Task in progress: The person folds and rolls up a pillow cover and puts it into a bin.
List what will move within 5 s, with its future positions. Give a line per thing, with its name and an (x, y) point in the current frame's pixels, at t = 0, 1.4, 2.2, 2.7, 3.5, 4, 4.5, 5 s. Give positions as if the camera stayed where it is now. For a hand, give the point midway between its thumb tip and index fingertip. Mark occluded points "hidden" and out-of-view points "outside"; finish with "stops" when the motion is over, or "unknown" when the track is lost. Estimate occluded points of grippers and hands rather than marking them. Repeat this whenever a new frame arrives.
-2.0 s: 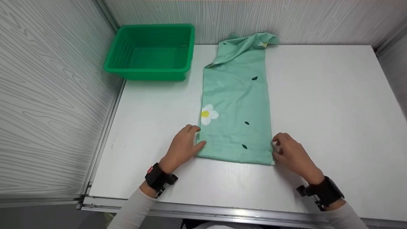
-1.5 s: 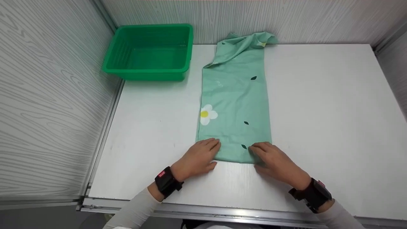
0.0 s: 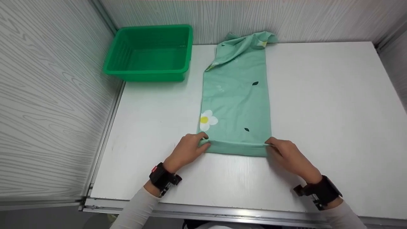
left hand: (207, 139) (211, 138) (208, 133) (207, 131) (219, 135) (214, 136) (212, 133) (210, 129)
right hand: (263, 145) (255, 144) (261, 138) (260, 135) (256, 143) (261, 140) (261, 139) (263, 134)

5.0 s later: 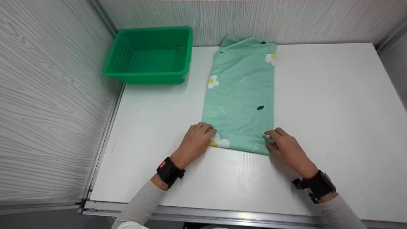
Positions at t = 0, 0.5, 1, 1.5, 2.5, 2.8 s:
left hand: (211, 132) (212, 137) (214, 133) (215, 133) (221, 135) unknown
right hand: (263, 137) (257, 146) (263, 140) (265, 138) (258, 141) unknown

